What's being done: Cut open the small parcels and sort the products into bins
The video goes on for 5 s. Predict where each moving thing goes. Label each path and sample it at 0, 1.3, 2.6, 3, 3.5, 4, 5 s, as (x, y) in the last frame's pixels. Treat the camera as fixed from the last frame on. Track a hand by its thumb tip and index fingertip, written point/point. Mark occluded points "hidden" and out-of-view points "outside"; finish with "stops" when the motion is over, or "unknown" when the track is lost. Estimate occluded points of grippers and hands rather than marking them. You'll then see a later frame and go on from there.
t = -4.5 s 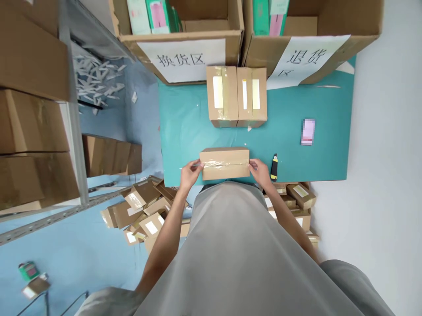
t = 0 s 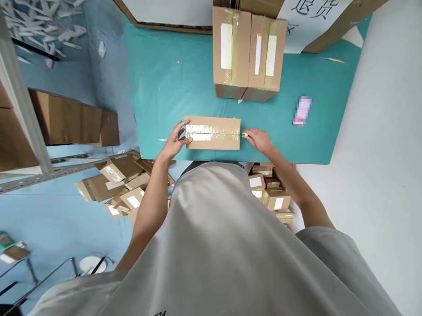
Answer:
black and yellow utility knife: (252, 138) (223, 137) (173, 144) (174, 151) (182, 149) (190, 149) (232, 139)
right hand: (244, 135)/(243, 135) (231, 131)/(233, 129) (193, 148)/(199, 136) (195, 156)/(200, 146) (199, 155)/(198, 151) (196, 161)/(194, 150) (234, 141)/(235, 129)

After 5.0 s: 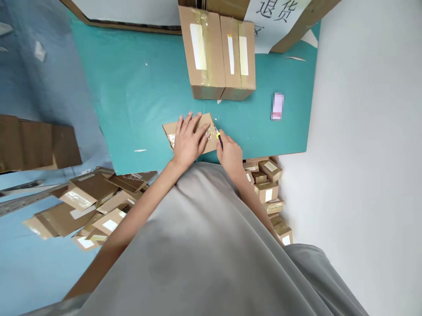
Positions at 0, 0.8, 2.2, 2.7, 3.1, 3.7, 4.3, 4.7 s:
small cardboard parcel: (191, 135) (194, 136) (197, 138) (202, 135) (201, 133) (202, 134) (202, 134) (185, 134)
black and yellow utility knife: (220, 139) (222, 144) (233, 134) (203, 137) (188, 138) (228, 134) (245, 132) (221, 134)
left hand: (211, 135)/(212, 124) (213, 137)/(214, 126) (164, 145)/(167, 133) (182, 145)/(179, 129) (181, 144)/(180, 128) (180, 141)/(177, 127) (180, 140)/(173, 127) (154, 139)/(143, 128)
right hand: (221, 141)/(219, 130) (222, 148)/(225, 138) (227, 132)/(226, 139) (202, 138)/(199, 132) (190, 140)/(187, 136) (222, 134)/(218, 135) (245, 133)/(241, 132) (218, 127)/(217, 134)

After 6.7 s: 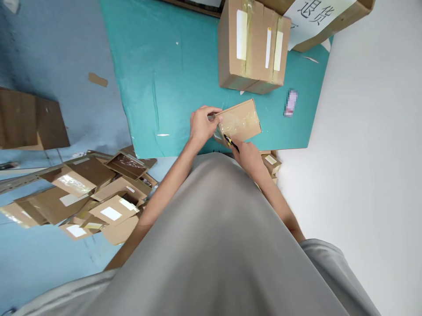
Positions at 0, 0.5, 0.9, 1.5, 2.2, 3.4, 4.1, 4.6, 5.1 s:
small cardboard parcel: (237, 123) (237, 124) (236, 123) (237, 119) (234, 120) (238, 123) (236, 123) (249, 121) (224, 118)
black and yellow utility knife: (232, 144) (226, 144) (264, 133) (258, 126) (255, 122) (261, 127) (267, 133) stops
left hand: (220, 119)/(221, 112) (219, 117)/(219, 111) (223, 119)/(213, 109) (253, 125)/(251, 120) (252, 127)/(251, 121) (220, 131)/(210, 117) (218, 131)/(216, 116) (219, 116)/(219, 124) (200, 116)/(195, 121)
right hand: (230, 144)/(228, 135) (232, 153)/(226, 141) (263, 133)/(260, 124) (260, 128)/(254, 117) (258, 128)/(256, 114) (259, 127)/(263, 122) (253, 119)/(249, 112) (279, 117)/(273, 114) unknown

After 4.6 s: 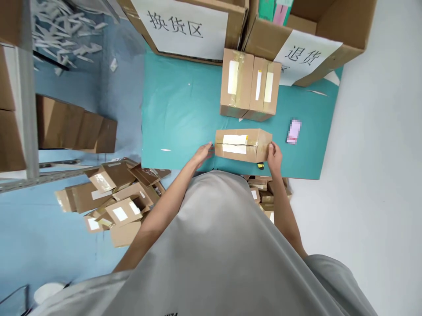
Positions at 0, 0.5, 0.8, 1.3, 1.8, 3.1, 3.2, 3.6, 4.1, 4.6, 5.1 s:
small cardboard parcel: (241, 146) (214, 141) (216, 145) (213, 147) (213, 140) (212, 146) stops
green and pink product box: hidden hidden (213, 145) (213, 145) (213, 145) (213, 145) (213, 145) (211, 145) (210, 142) (212, 141) (235, 139)
clear plastic packing wrap: hidden hidden hidden (207, 145) (207, 145) (202, 140) (204, 141) (210, 137) (204, 133) (203, 136) (204, 141)
left hand: (212, 139)/(214, 146) (190, 138)/(187, 141) (192, 145)/(186, 150) (191, 160)/(191, 149) (192, 155)/(187, 134) (195, 148)/(201, 136) (197, 147)/(206, 136) (200, 139)/(206, 139) (192, 138)/(199, 135) (201, 139)/(208, 132) (201, 138)/(199, 119)

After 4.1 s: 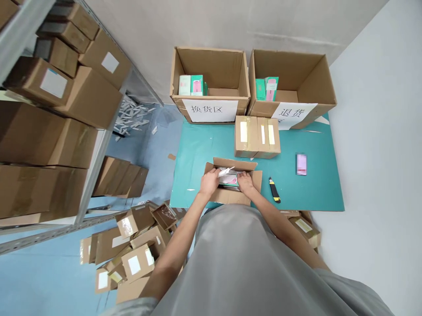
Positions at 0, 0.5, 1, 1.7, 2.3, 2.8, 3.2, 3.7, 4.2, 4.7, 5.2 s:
green and pink product box: (229, 179) (232, 178) (252, 175) (244, 165) (237, 160) (238, 172) (232, 167) (227, 170) (208, 176) (205, 178) (214, 179)
clear plastic packing wrap: (225, 172) (224, 174) (226, 178) (241, 187) (241, 187) (241, 187) (241, 187) hidden hidden hidden hidden
left hand: (216, 177)/(221, 174) (223, 177)/(228, 171) (223, 176)/(221, 162) (233, 183)/(223, 166) (226, 180)/(220, 171) (229, 182)/(237, 181) (224, 184)/(224, 178) (217, 188)/(215, 179) (210, 197)/(201, 186) (201, 197)/(200, 187) (202, 199)/(202, 190)
right hand: (241, 185)/(238, 177) (237, 185)/(237, 174) (258, 185)/(267, 173) (255, 162)/(262, 151) (253, 141)/(248, 133) (230, 145)/(230, 146) (234, 146)/(237, 145) (227, 153)/(232, 145) (207, 161)/(217, 152) (209, 162)/(216, 153) (219, 158)/(225, 153)

